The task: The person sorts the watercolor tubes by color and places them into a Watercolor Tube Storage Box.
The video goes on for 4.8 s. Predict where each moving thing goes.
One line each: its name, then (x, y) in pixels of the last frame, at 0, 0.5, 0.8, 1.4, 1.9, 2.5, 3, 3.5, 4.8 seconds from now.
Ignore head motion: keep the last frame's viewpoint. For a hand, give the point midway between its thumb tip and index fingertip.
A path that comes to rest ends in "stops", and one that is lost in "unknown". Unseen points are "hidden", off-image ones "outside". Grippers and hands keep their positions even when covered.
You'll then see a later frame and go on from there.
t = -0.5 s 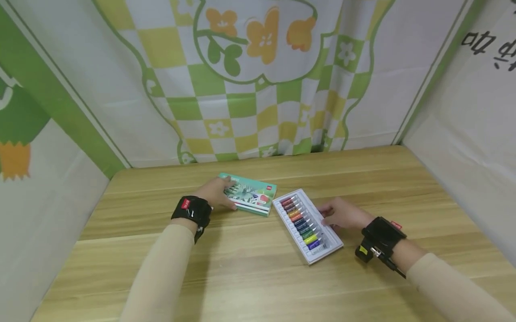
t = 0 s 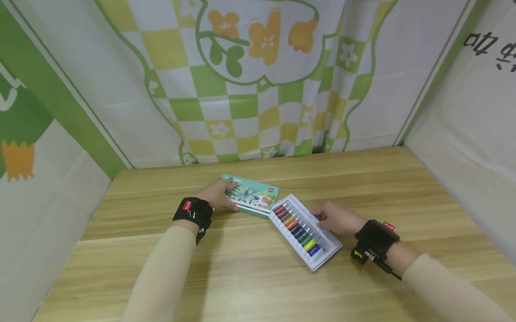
teal watercolor box: (248, 195) (248, 197) (248, 196) (248, 197) (248, 198) (248, 203) (251, 207) (251, 209) (258, 220)
white tray of watercolor tubes: (305, 232) (299, 227) (300, 226) (297, 222) (295, 223) (275, 222) (277, 226) hidden hidden
right hand: (305, 219) (297, 210) (297, 208) (295, 207) (308, 223) (280, 216) (277, 218) (274, 217) (282, 217)

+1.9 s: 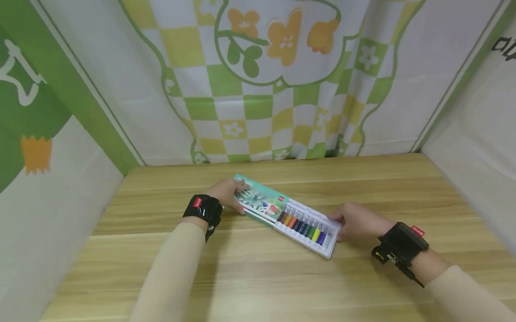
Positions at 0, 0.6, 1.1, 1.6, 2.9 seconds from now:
teal watercolor box: (259, 199) (258, 205) (261, 209) (261, 212) (268, 223)
white tray of watercolor tubes: (306, 227) (286, 226) (288, 230) hidden hidden
right hand: (320, 228) (291, 220) (288, 221) (285, 221) (294, 221)

